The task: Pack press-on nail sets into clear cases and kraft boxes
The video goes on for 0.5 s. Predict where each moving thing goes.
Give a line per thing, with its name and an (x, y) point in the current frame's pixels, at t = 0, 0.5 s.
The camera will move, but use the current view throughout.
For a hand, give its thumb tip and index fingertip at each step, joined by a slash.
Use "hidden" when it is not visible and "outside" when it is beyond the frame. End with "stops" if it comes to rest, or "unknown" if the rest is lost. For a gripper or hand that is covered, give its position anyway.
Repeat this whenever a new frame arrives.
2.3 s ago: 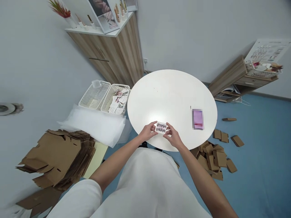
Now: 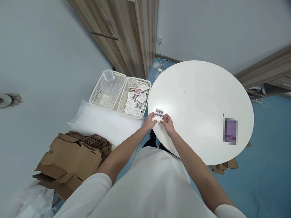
left hand: (156, 121)/(154, 112) (152, 131)/(149, 125)
right hand: (161, 121)/(166, 113) (167, 125)/(168, 119)

